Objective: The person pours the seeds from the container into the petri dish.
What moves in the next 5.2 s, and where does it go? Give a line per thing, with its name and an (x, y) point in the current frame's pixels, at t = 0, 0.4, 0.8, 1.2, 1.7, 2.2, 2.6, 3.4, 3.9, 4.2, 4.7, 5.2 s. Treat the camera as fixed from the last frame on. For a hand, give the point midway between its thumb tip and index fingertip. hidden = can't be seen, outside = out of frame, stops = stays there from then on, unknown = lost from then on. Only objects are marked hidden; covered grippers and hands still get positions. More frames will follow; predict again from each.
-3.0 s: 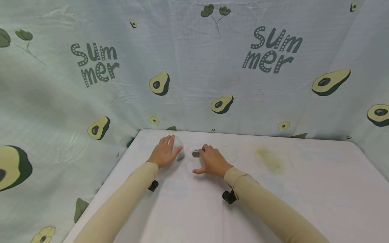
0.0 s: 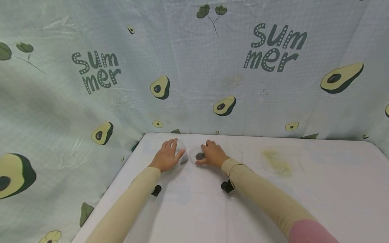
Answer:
clear plastic seed container: (177, 153) (177, 153) (177, 153) (177, 153) (177, 153) (177, 153) (176, 154) (175, 153) (180, 147) (184, 145) (189, 145) (195, 144)
left hand: (178, 144) (178, 144) (178, 144) (177, 145) (178, 145) (171, 147) (170, 151) (168, 150) (174, 145) (180, 143) (184, 143) (190, 141)
right hand: (196, 156) (196, 154) (204, 150) (224, 149) (237, 155) (233, 157) stops

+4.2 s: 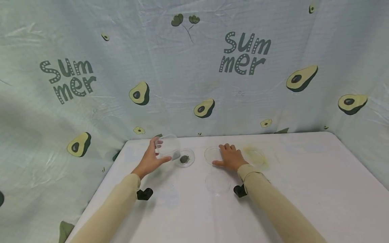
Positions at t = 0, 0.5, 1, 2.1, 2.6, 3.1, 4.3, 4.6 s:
clear plastic seed container: (168, 148) (173, 148) (178, 147) (189, 143) (194, 142) (197, 141) (204, 141) (205, 141)
left hand: (163, 147) (167, 146) (173, 144) (184, 141) (188, 139) (192, 139) (198, 139) (200, 139)

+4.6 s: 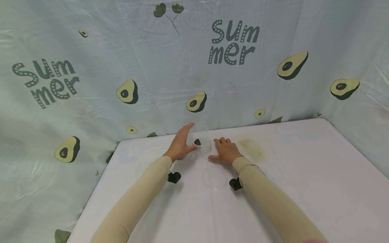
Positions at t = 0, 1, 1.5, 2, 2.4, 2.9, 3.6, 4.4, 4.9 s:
clear plastic seed container: (198, 137) (204, 137) (204, 137) (204, 138) (205, 138) (205, 138) (206, 138) (205, 138) (202, 138)
left hand: (193, 135) (198, 135) (199, 135) (200, 136) (201, 137) (201, 137) (202, 137) (203, 136) (196, 136)

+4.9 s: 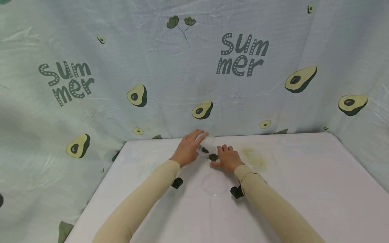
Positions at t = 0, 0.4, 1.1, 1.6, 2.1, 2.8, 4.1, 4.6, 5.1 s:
clear plastic seed container: (206, 144) (204, 144) (193, 146) (182, 151) (172, 157) (161, 168) stops
left hand: (201, 142) (198, 142) (187, 145) (179, 150) (166, 156) (156, 168) (163, 162) stops
right hand: (212, 157) (212, 156) (209, 154) (209, 153) (210, 156) (212, 168) (213, 184) (212, 183) (212, 177)

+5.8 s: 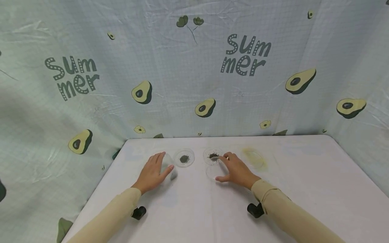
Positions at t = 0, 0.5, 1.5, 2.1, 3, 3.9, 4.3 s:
clear petri dish lid: (218, 170) (216, 166) (215, 158) (213, 155) stops
right hand: (215, 168) (213, 165) (212, 159) (211, 156) (215, 152) (235, 149) (243, 151)

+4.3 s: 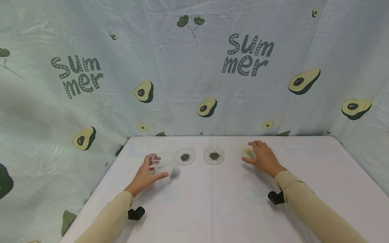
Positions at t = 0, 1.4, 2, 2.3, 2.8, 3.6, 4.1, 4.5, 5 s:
clear plastic seed container: (167, 167) (182, 156) (193, 151) (198, 149) (207, 149) (216, 146) (222, 145) (228, 143) (234, 142)
left hand: (160, 163) (177, 154) (189, 150) (194, 149) (203, 147) (211, 144) (218, 142) (223, 141) (229, 140)
right hand: (243, 152) (254, 159) stops

